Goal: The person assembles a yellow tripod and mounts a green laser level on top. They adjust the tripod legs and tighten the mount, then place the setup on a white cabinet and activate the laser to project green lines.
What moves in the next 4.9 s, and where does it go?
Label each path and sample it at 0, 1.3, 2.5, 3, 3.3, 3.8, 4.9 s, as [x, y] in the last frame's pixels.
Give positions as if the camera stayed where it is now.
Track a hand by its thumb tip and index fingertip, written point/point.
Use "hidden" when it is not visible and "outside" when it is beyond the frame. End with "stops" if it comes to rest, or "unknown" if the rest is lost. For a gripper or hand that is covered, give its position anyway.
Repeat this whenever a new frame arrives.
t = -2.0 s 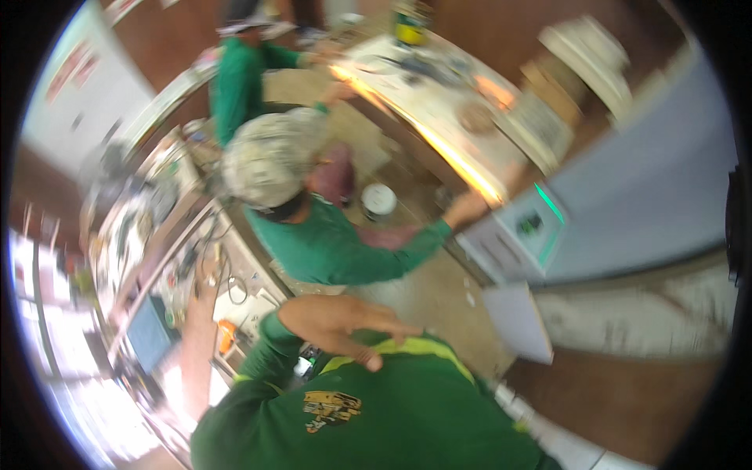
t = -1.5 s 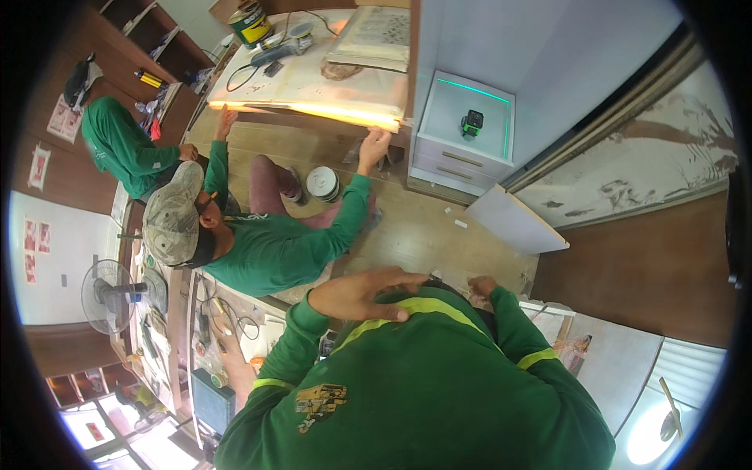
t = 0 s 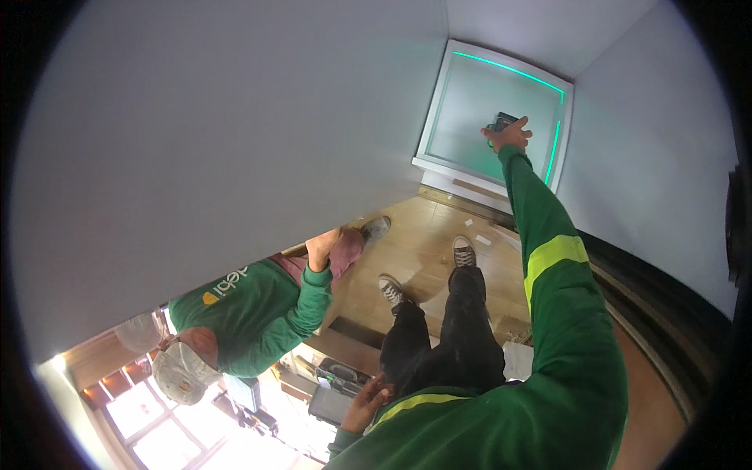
green and black laser level: [502, 127] outside [292, 466] outside outside outside [308, 368]
yellow and black tripod: [125, 99] [125, 99] [125, 99] [84, 317] [79, 276] hidden [377, 365]
left hand: [386, 390]/[382, 374] [348, 457]/[374, 392] [296, 467]/[278, 453] outside/[304, 467] outside outside [284, 368]/[296, 342]
right hand: [482, 130]/[527, 118] outside/[365, 428] [115, 410]/[100, 375] [89, 328]/[65, 302] [73, 302]/[63, 287] [79, 317]/[71, 301] [403, 377]/[377, 325]

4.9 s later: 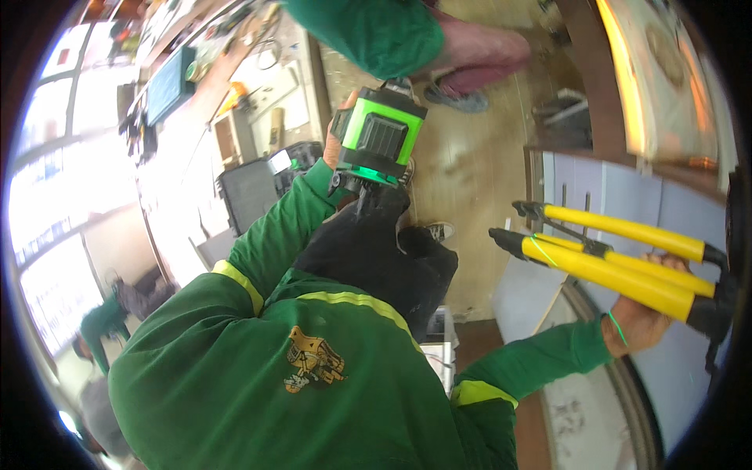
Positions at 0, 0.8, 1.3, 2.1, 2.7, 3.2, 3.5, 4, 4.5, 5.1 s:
green and black laser level: [380, 139] [488, 155] [475, 192] [415, 207] [420, 207] [405, 214] [416, 255] [426, 276] [446, 287] [419, 308]
yellow and black tripod: [623, 268] [495, 258] [368, 261] [338, 245] stops
left hand: [338, 101]/[394, 99] [480, 131]/[501, 145] [472, 157]/[492, 181] [403, 172]/[429, 196] [414, 177]/[436, 201] [410, 179]/[442, 211] [427, 236]/[449, 234] [429, 275]/[456, 243] [398, 302]/[443, 288] [406, 314]/[444, 307]
right hand: [673, 303]/[679, 261] [507, 267]/[512, 250] [367, 272]/[377, 262] [342, 273]/[361, 257] [409, 281]/[428, 275] [399, 275]/[417, 265] [404, 291]/[432, 274] [416, 283]/[451, 275] [444, 313]/[462, 287] [438, 304]/[429, 283]

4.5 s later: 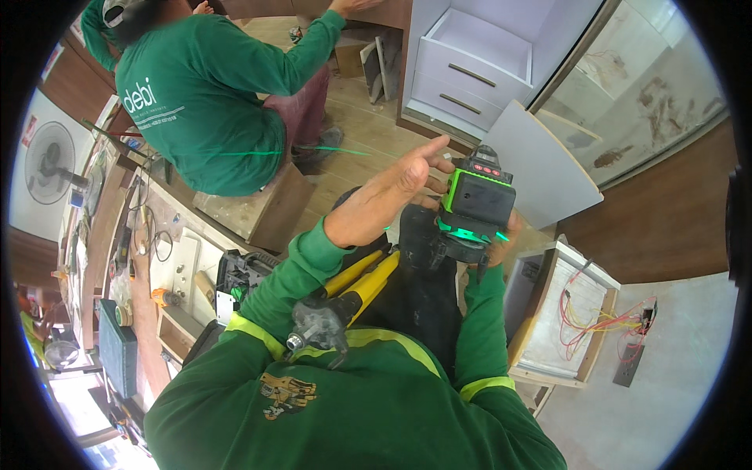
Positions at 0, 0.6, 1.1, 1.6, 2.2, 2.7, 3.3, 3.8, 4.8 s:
green and black laser level: [476, 206] [475, 214] [481, 227] [484, 237] [459, 210] [457, 174] [434, 171] [412, 174] [475, 189]
left hand: [417, 161]/[444, 139] [466, 206]/[474, 152] [464, 229]/[472, 154] [456, 250]/[475, 173] [440, 195]/[464, 167] [423, 143]/[465, 166] [405, 150]/[449, 167] [406, 171]/[443, 187] [471, 165]/[476, 182]
right hand: [507, 215]/[484, 190] [486, 205]/[448, 194] [496, 210]/[452, 197] [488, 211]/[445, 199] [492, 197]/[438, 195] [503, 202]/[434, 220] [462, 204]/[470, 193] [442, 220]/[453, 200] [510, 196]/[478, 181]

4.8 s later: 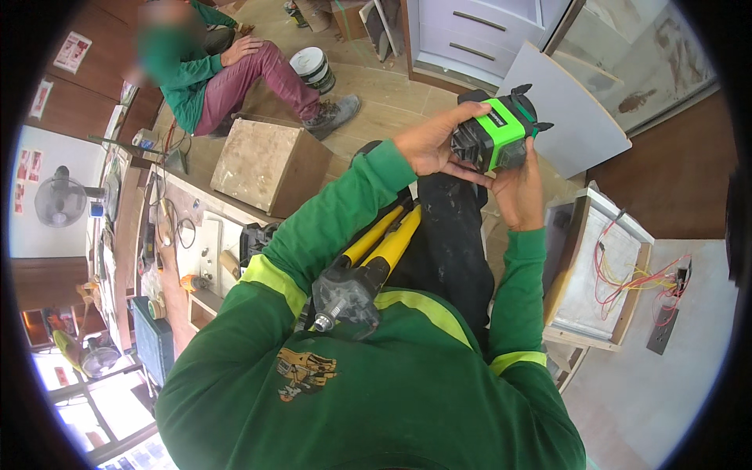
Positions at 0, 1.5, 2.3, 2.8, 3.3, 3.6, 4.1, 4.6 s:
green and black laser level: [493, 132] [506, 174] [511, 201] [511, 174] [499, 158] stops
left hand: [486, 104]/[494, 124] [469, 177]/[522, 133] [490, 216]/[521, 175] [513, 195]/[493, 143] [497, 133]/[499, 122] [506, 149]/[505, 128] [510, 149]/[503, 124] [501, 166]/[497, 111]
right hand: [533, 137]/[497, 124] [547, 176]/[501, 162] [541, 188]/[500, 182] [540, 172]/[521, 167] [543, 138]/[517, 138] [534, 137]/[508, 139] [536, 133]/[508, 136] [535, 129]/[509, 130]

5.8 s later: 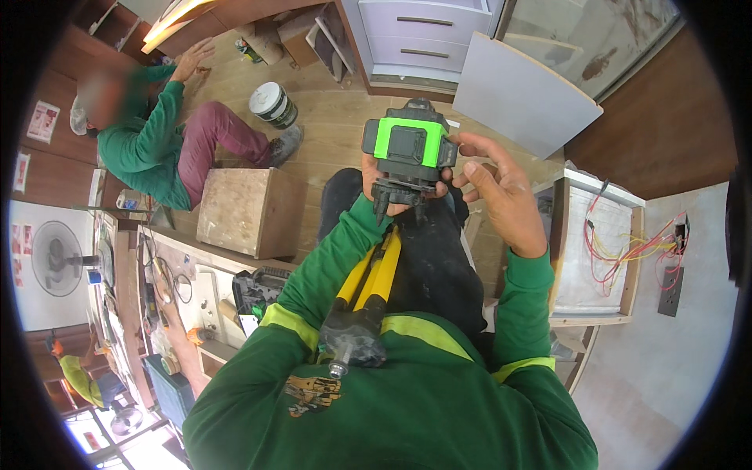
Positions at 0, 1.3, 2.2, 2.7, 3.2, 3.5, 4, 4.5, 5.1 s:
green and black laser level: [409, 150] [245, 89] [288, 82] [315, 125] [336, 129] [338, 129] [344, 122] [354, 126] [347, 128]
yellow and black tripod: [367, 289] [324, 261] [437, 276] [434, 264] [429, 256] [430, 253] [440, 252] [443, 246] [445, 247]
left hand: [366, 126]/[437, 126] [196, 111]/[247, 53] [222, 90]/[281, 51] [268, 123]/[314, 104] [295, 129]/[334, 112] [295, 129]/[337, 109] [298, 125]/[338, 99] [313, 128]/[350, 105] [307, 135]/[345, 107]
right hand: [470, 163]/[461, 139] [351, 282]/[331, 237] [409, 269]/[439, 225] [411, 259]/[437, 211] [409, 253]/[435, 212] [411, 252]/[434, 208] [426, 236]/[429, 202] [438, 237]/[454, 206] [438, 217]/[447, 211]

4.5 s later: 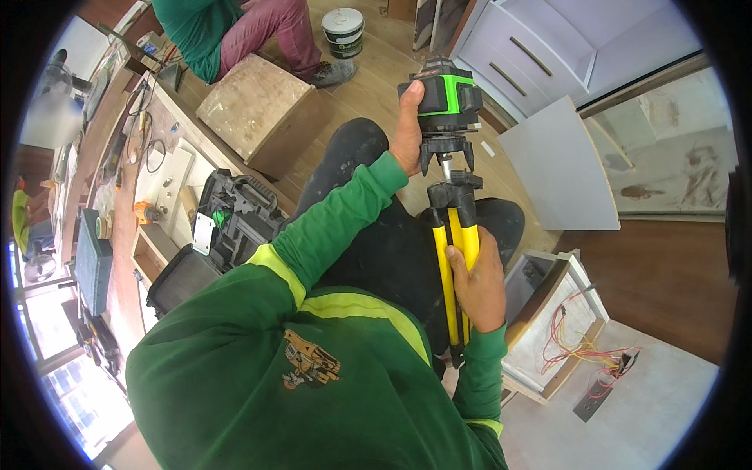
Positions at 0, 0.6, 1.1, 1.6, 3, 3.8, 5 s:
green and black laser level: [444, 103] [437, 101] [442, 98] [439, 94] [252, 197] [373, 127] [371, 133]
yellow and black tripod: [458, 261] [460, 264] [470, 254] [470, 251] [412, 273] [421, 280] [421, 280]
left hand: [410, 79]/[449, 83] [400, 81]/[443, 81] [405, 76]/[447, 80] [401, 72]/[447, 77] [201, 184]/[239, 169] [304, 100]/[349, 92] [343, 104]/[396, 110]
right hand: [452, 249]/[478, 229] [465, 232]/[468, 229] [459, 248]/[495, 209] [471, 236]/[475, 210] [412, 247]/[424, 225] [375, 182]/[420, 112] [403, 178]/[418, 139]

